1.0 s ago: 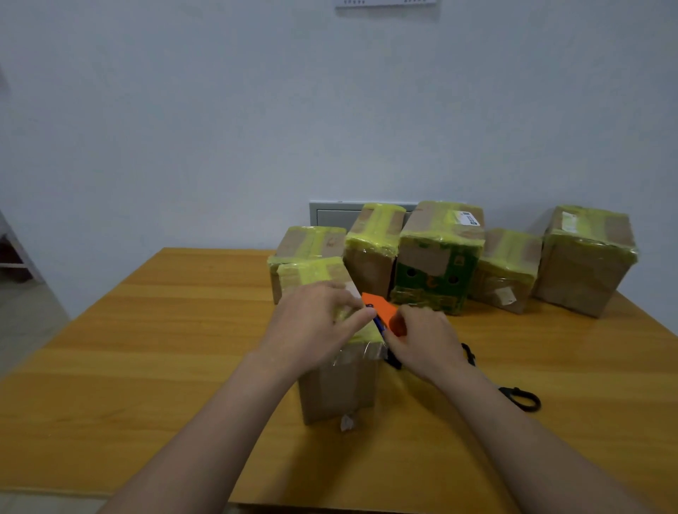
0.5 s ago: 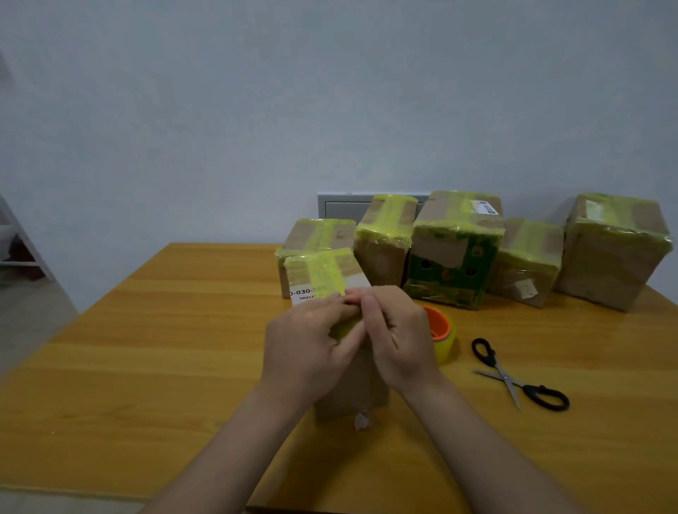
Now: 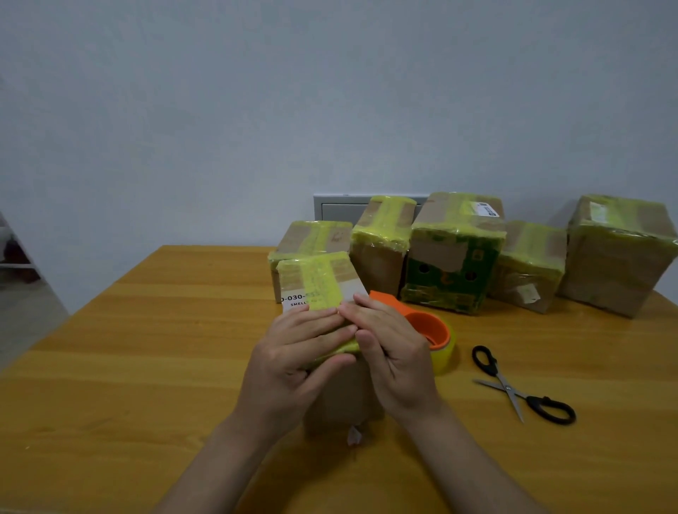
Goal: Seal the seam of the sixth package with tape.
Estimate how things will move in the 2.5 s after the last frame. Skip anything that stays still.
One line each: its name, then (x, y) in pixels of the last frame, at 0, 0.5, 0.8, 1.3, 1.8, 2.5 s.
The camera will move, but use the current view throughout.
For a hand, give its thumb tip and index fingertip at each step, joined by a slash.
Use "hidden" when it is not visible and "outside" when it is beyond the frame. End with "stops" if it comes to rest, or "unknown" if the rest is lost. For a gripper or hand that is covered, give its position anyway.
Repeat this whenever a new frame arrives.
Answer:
taped cardboard box with numbered white label: (332, 339) (334, 343) (335, 345) (334, 345) (335, 343) (199, 330)
left hand: (352, 349)/(354, 322) (321, 346)/(337, 331) (315, 344)/(333, 330) (312, 362)/(316, 338) (331, 363)/(328, 336) (205, 364)/(174, 326)
right hand: (359, 322)/(346, 301) (351, 348)/(342, 316) (354, 350)/(343, 324) (367, 355)/(358, 336) (352, 356)/(355, 342) (219, 336)/(209, 319)

